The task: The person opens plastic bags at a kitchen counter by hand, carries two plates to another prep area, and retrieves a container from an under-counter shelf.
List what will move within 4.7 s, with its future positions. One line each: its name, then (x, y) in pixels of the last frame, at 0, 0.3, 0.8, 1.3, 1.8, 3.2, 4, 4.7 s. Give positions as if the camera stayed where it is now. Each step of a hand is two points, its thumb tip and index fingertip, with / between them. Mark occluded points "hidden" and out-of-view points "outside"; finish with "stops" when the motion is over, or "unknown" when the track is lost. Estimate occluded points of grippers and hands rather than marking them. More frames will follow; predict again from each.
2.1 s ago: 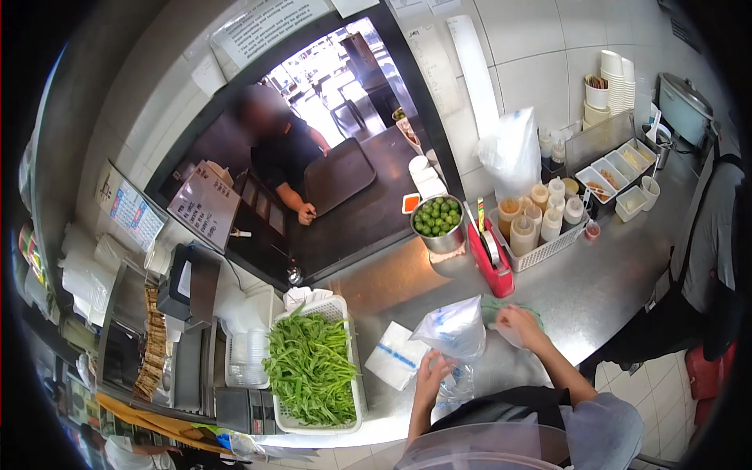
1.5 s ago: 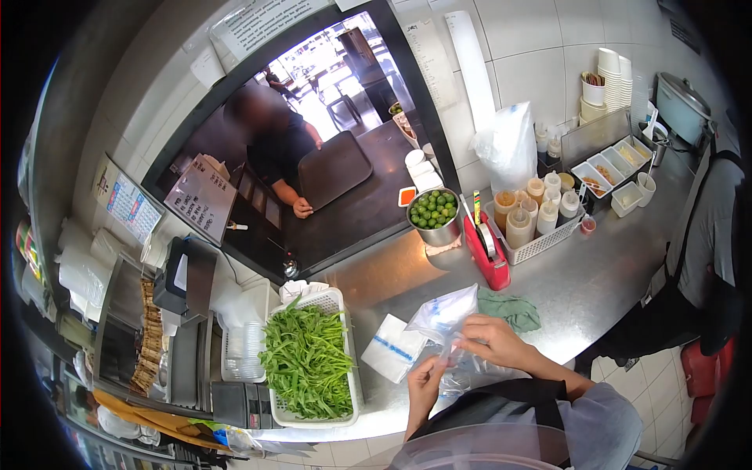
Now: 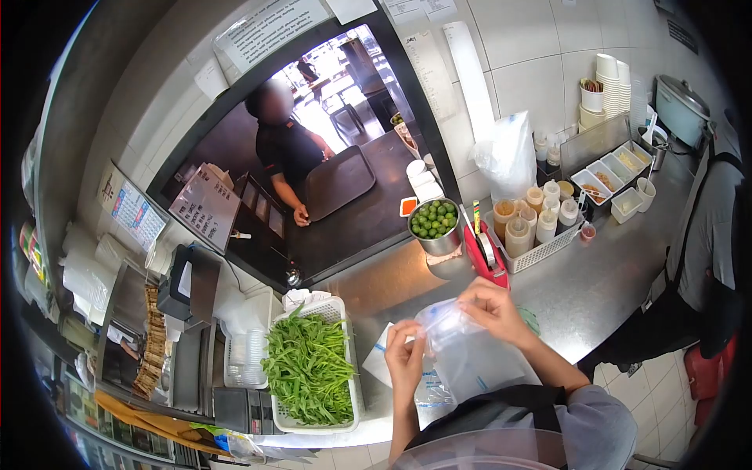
container covered with nested plastic bags: (447, 323) (447, 323) (448, 331) (453, 350) (455, 351) (454, 341) stops
translucent blue-striped plastic bag: (472, 350) (459, 348) (445, 327) (451, 348) (452, 348) hidden hidden hidden
left hand: (423, 333)/(426, 329) (423, 323)/(424, 321) (442, 337)/(445, 331) (453, 350)/(452, 342) (457, 380)/(437, 358) outside (401, 356)/(390, 343) (400, 358)/(386, 342)
right hand: (462, 307)/(459, 307) (459, 301)/(460, 300) (467, 314)/(467, 310) (471, 328)/(473, 331) (486, 374)/(480, 320) (457, 369)/(458, 345) (458, 369)/(458, 338) (464, 369)/(463, 333)

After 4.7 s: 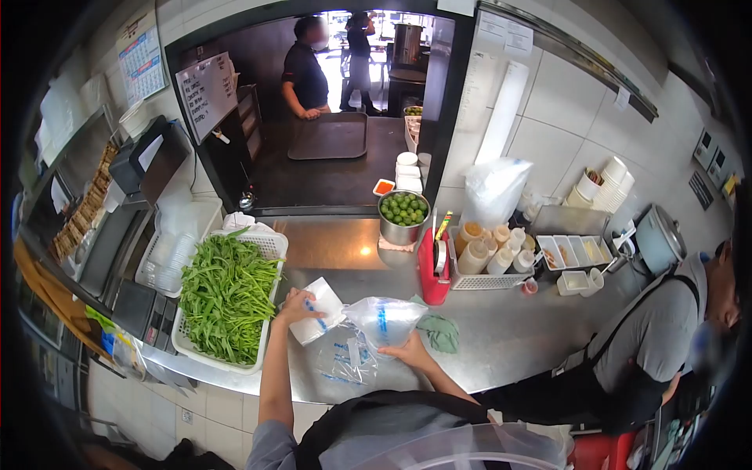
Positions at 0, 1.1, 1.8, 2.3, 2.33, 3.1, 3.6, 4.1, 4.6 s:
translucent blue-striped plastic bag: (322, 305) (370, 381) (391, 359) (379, 357) (388, 363) (403, 364) (397, 321) (385, 313) hidden
left hand: (319, 321)/(312, 300) (370, 364)/(378, 362) (351, 353)/(344, 359) (361, 350)/(350, 350) (369, 353)/(357, 352) (363, 350)/(369, 357) (368, 305)/(364, 304) (362, 316)/(358, 301) (399, 373)/(397, 350)
right hand: (381, 354)/(391, 320) (391, 380)/(387, 337) (443, 315)/(427, 314) (429, 350)/(429, 337) (421, 356)/(420, 342) (441, 339)/(436, 342) (411, 304)/(409, 301) (406, 312)/(410, 307) (406, 343)/(408, 341)

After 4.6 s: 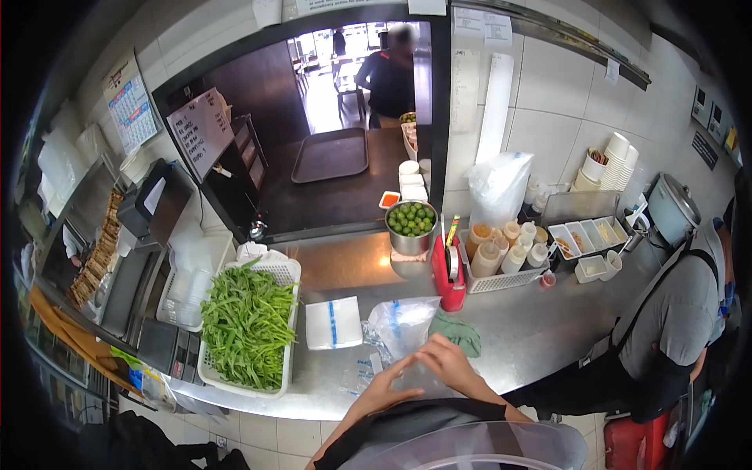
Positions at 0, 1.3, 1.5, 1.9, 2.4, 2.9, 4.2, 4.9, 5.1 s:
green cloth: (457, 334) (457, 334) (457, 334) (457, 334) (457, 334) (457, 334) (439, 355) (452, 339) (452, 339)
translucent blue-striped plastic bag: hidden (402, 381) (412, 376) (415, 371) (409, 338) (397, 322) hidden hidden hidden
left hand: (419, 385)/(416, 363) (384, 361)/(388, 369) (401, 375)/(406, 374) (403, 369)/(405, 352) (383, 307)/(383, 307) (378, 328)/(383, 322) (410, 375)/(411, 349) (343, 324)/(344, 317) (340, 328)/(340, 312)
right hand: (423, 355)/(425, 353) (410, 369)/(405, 372) (428, 344)/(422, 355) (440, 343)/(434, 341) (415, 315)/(418, 307) (422, 325)/(418, 316) (442, 356)/(439, 349) (466, 320)/(465, 319) (456, 330)/(457, 310)

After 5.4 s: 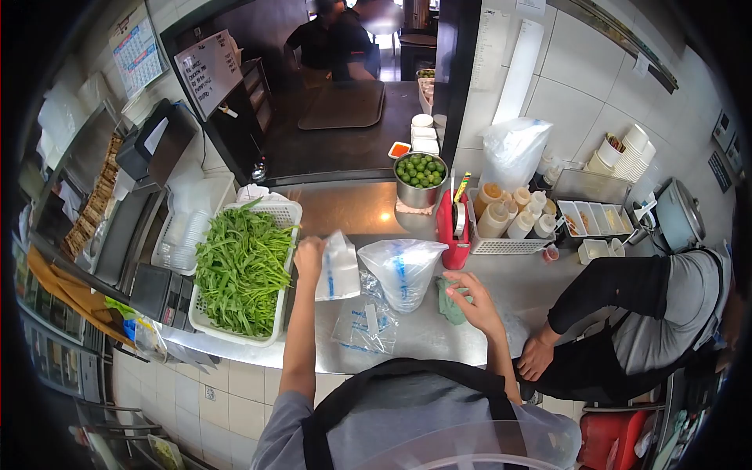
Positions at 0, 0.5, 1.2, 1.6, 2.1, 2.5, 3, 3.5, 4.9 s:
translucent blue-striped plastic bag: (337, 266) (396, 306) (403, 331) (406, 327) (414, 321) (419, 287) (413, 271) (413, 263) hidden
translucent blue-striped plastic bag: hidden hidden hidden hidden hidden (341, 328) (341, 328) (341, 328) (357, 335)
left hand: (322, 241)/(319, 244) (378, 297)/(371, 298) (375, 300)/(379, 308) (382, 302)/(386, 317) (374, 290)/(394, 295) (390, 248)/(389, 249) (382, 270)/(384, 272) (378, 271)/(390, 260) (344, 327)/(338, 315)
right hand: (450, 292)/(448, 276) (392, 319)/(400, 283) (427, 308)/(432, 316) (437, 293)/(436, 303) (458, 296)/(451, 304) (439, 244)/(438, 240) (424, 269)/(422, 259) (392, 296)/(406, 269) (376, 308)/(375, 310)

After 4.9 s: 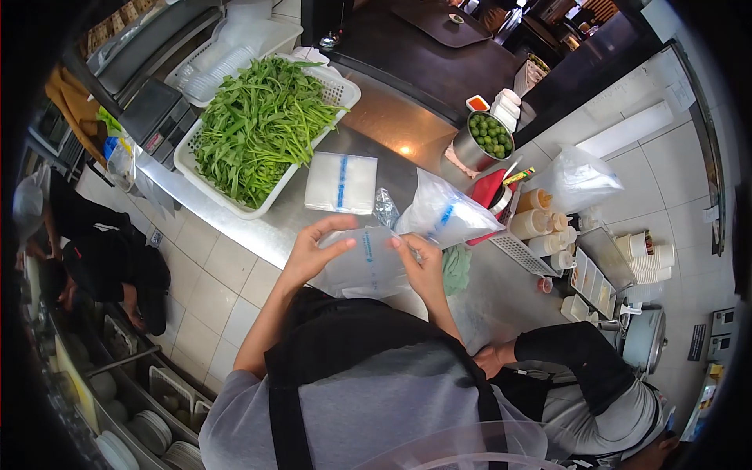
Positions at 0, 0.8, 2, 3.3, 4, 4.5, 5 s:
container covered with nested plastic bags: (444, 215) (444, 215) (444, 215) (424, 211) (518, 246) (583, 156) (543, 157)
stack of folded blue-striped plastic bags: (342, 183) (342, 183) (342, 183) (342, 183) (342, 183) (360, 188) (365, 184)
translucent blue-striped plastic bag: (364, 261) (367, 271) (434, 297) (422, 205) hidden hidden hidden
left hand: (354, 244)/(352, 227) (368, 255)/(368, 251) (416, 261)/(426, 265) (422, 246)/(423, 210) (433, 259)/(440, 206) (381, 220)/(385, 211) (341, 207)/(349, 199)
right hand: (397, 241)/(393, 243) (377, 256)/(384, 246) (488, 287)/(474, 289) (451, 228)/(453, 222) (514, 240)/(538, 228) (583, 146)/(601, 145) (539, 145)/(565, 135)

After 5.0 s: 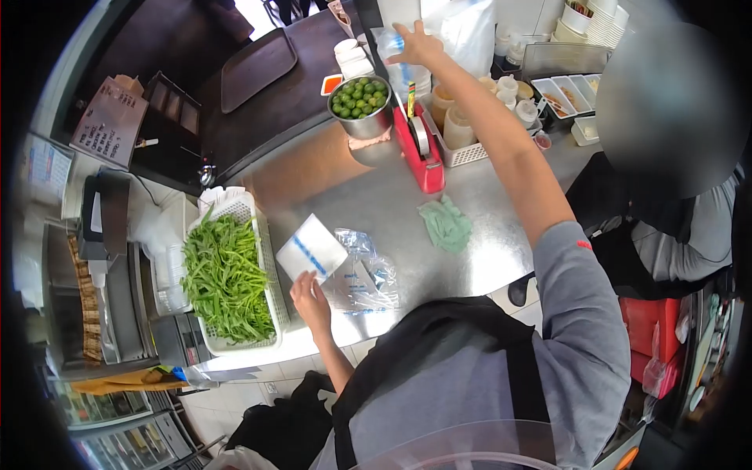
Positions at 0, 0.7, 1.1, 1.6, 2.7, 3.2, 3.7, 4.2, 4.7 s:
stack of folded blue-striped plastic bags: (311, 251) (318, 245) (373, 313) (471, 359) (508, 431) (507, 433) (509, 437) (481, 431) (486, 446)
clear crinkled plastic wrapper: (364, 275) (364, 275) (364, 275) (372, 282) (543, 400) (541, 408) (517, 417) (497, 428) (495, 444)
left hand: (314, 283)/(313, 273) (299, 251)/(291, 235) (349, 299)/(348, 289) (369, 237)/(366, 237) (515, 397)/(541, 398) (529, 401)/(540, 402) (491, 423)/(520, 436) (487, 419)/(513, 424) (478, 448)/(506, 458)
right hand: (387, 62)/(394, 27) (367, 255)/(369, 228) (386, 318)/(379, 292) (477, 370)/(482, 355) (513, 436)/(515, 428) (509, 442)/(511, 433) (505, 438)/(505, 434) (474, 446)/(493, 447) (480, 447)/(490, 447)

